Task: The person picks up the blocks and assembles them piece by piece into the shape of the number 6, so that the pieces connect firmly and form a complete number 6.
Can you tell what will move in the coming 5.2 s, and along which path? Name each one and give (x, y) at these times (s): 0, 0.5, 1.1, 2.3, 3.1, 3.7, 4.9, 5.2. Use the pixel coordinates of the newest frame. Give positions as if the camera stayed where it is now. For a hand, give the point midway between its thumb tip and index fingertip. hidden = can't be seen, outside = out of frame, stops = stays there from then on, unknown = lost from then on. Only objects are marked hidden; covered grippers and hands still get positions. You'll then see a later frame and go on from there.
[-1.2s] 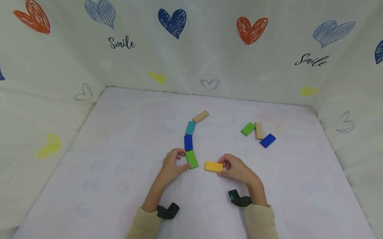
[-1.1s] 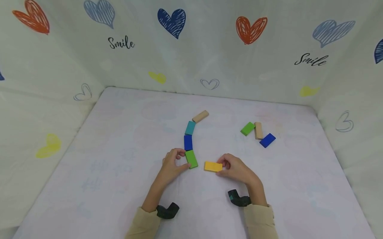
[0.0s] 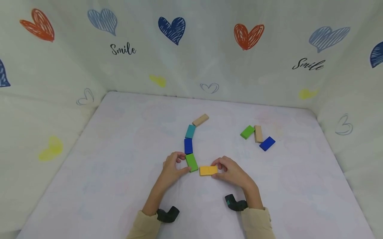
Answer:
right hand: (211, 173) (210, 171) (210, 171) (211, 171) (210, 171) (210, 171) (266, 149) (273, 146)

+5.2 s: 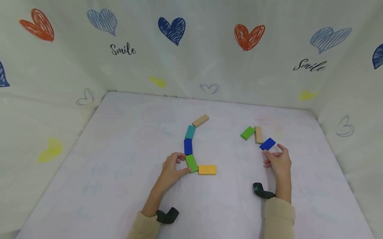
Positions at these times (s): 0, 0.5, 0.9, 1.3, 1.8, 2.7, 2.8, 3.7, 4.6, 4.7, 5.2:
dark blue block: (267, 144) (268, 144) (267, 144) (267, 145) (261, 143) (235, 150) (234, 150) (225, 161) (222, 164) stops
right hand: (273, 148) (271, 145) (270, 146) (270, 146) (264, 144) (237, 151) (236, 152) (227, 161) (224, 161) stops

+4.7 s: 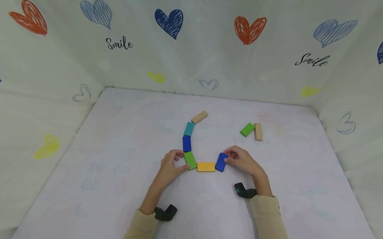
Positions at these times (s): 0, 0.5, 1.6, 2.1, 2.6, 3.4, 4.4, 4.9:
right hand: (223, 158) (223, 157) (224, 158) (224, 159) (224, 157) (256, 140) (261, 140) (260, 140)

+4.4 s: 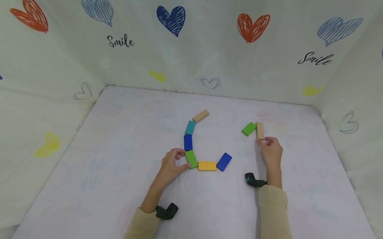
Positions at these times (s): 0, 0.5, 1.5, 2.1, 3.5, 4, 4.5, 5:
plain wooden block: (260, 131) (260, 131) (262, 133) (257, 132) (227, 142) (226, 142) stops
right hand: (263, 139) (262, 139) (265, 142) (260, 141) (233, 151) (231, 150) stops

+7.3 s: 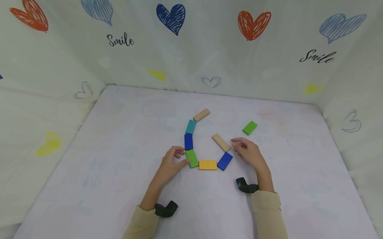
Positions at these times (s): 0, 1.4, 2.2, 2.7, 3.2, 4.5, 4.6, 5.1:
green block: (250, 128) (250, 128) (249, 128) (246, 130) (239, 128) (200, 135) stops
left hand: (184, 156) (184, 138) stops
right hand: (232, 143) (250, 128) (246, 129) (244, 130) (236, 128) (196, 137) stops

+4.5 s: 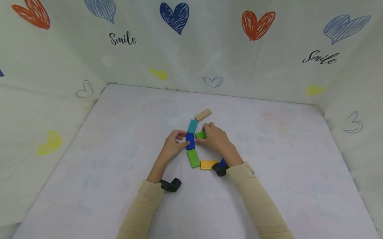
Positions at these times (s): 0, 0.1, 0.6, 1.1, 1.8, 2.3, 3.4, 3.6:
right hand: (198, 137) (197, 137) (198, 137) (197, 137) (206, 129) (224, 137) (225, 147) (225, 147)

